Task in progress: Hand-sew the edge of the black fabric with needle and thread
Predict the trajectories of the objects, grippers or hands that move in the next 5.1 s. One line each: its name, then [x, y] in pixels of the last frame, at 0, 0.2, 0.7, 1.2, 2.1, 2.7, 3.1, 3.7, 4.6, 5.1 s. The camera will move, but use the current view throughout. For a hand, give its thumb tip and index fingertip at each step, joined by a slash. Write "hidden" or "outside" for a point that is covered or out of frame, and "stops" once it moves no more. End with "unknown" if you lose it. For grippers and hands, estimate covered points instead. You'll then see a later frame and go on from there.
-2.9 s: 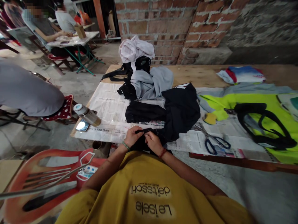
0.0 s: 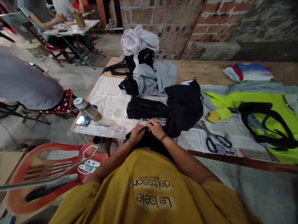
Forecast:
sewing needle with thread: [146, 126] [146, 124] [146, 116] [163, 96] [170, 79] [160, 131] [162, 133] [162, 134] [152, 133] [150, 134]
left hand: [144, 129]/[146, 128] [144, 129]/[146, 128] [144, 130]/[146, 129] [144, 130]/[146, 129] [144, 130]/[146, 129] [142, 131]/[147, 128] [137, 132]/[144, 129] [145, 134]/[146, 136] [146, 137]/[147, 137] [146, 137]/[147, 137]
right hand: [147, 124]/[146, 125] [145, 122]/[146, 123] [146, 114]/[146, 115] [166, 97]/[161, 97] [172, 83]/[169, 79] [161, 133]/[159, 133] [162, 134]/[161, 135] [163, 138]/[161, 137] [155, 134]/[151, 135] [154, 135]/[150, 136]

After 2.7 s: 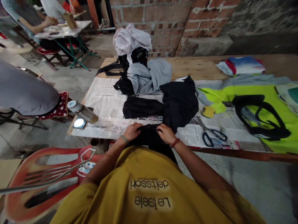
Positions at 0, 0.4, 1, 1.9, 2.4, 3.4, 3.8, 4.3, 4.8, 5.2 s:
sewing needle with thread: [156, 129] [158, 131] [158, 132] [148, 131] [147, 132] [145, 130] [145, 130] [144, 128] [144, 132] [143, 131]
left hand: [139, 131]/[143, 127] [133, 131]/[141, 128] [142, 133]/[143, 135] [143, 136]/[144, 136] [142, 136]/[144, 136] [143, 137]/[145, 137] [143, 136]/[145, 136] [142, 131]/[144, 131] stops
right hand: [157, 131]/[156, 131] [159, 132]/[157, 133] [159, 136]/[157, 135] [152, 133]/[148, 134] [151, 133]/[147, 135] [145, 129]/[146, 133] [145, 129]/[146, 133] [146, 127]/[144, 128] [145, 135]/[144, 134] [145, 132]/[143, 133]

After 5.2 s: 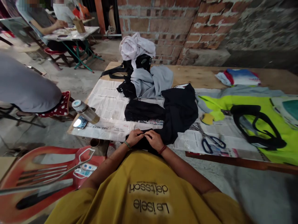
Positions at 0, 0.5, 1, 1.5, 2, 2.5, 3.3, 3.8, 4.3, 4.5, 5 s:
sewing needle with thread: [144, 134] [143, 133] [143, 133] [147, 122] [153, 110] [175, 97] [190, 90] [145, 141] [145, 138] stops
right hand: [146, 135]/[144, 136] [145, 135]/[144, 137] [145, 135]/[143, 137] [147, 121]/[147, 120] [156, 112]/[151, 111] [178, 98]/[173, 96] [193, 91]/[188, 87] [147, 142]/[144, 143] [147, 139]/[144, 140] [146, 139]/[143, 140] [146, 139]/[144, 142]

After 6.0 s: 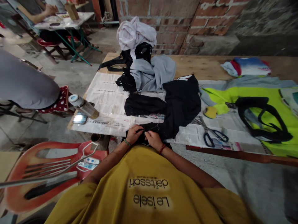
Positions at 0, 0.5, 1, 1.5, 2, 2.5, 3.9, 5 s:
sewing needle with thread: [144, 133] [145, 131] [144, 127] [145, 126] [146, 118] [156, 100] [165, 122] [149, 127]
left hand: [142, 130]/[144, 130] [143, 131]/[145, 131] [142, 131]/[144, 131] [143, 130]/[144, 130] [143, 131]/[145, 130] [143, 131]/[144, 131] [142, 132]/[144, 131] [142, 136]/[144, 137]
right hand: [146, 133]/[145, 138] [147, 132]/[146, 137] [145, 127]/[144, 129] [145, 125]/[144, 126] [145, 116]/[147, 117] [158, 102]/[153, 101] [166, 123]/[164, 120] [153, 128]/[150, 127]

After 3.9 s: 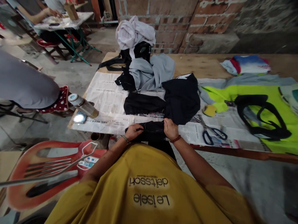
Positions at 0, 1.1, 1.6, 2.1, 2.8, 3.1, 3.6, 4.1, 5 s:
sewing needle with thread: [164, 121] [148, 126] [146, 132] [143, 128] [145, 128] [144, 129] [154, 123] [145, 132] [143, 129]
left hand: [141, 130]/[143, 130] [141, 134]/[143, 135] [142, 136]/[144, 136] [142, 136]/[144, 136] [143, 135]/[145, 134] [142, 133]/[144, 132] [141, 127]/[142, 128] [143, 131]/[144, 131] [142, 130]/[143, 131]
right hand: [165, 121]/[163, 119] [152, 127]/[149, 126] [150, 134]/[146, 134] [148, 133]/[142, 129] [145, 128]/[146, 131] [144, 129]/[144, 132] [156, 125]/[153, 124] [146, 132]/[146, 132] [144, 130]/[142, 131]

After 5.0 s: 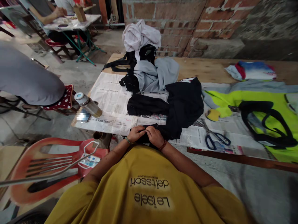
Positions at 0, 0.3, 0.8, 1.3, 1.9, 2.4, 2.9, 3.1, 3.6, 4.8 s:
sewing needle with thread: [146, 130] [145, 129] [148, 120] [151, 108] [176, 94] [170, 98] [147, 134] stops
right hand: [147, 131]/[145, 132] [146, 130]/[145, 131] [147, 119]/[148, 119] [154, 114]/[149, 114] [178, 95]/[174, 94] [173, 99]/[169, 97] [149, 137]/[145, 136] [148, 136]/[144, 135] [147, 136]/[143, 134] [147, 135]/[147, 137]

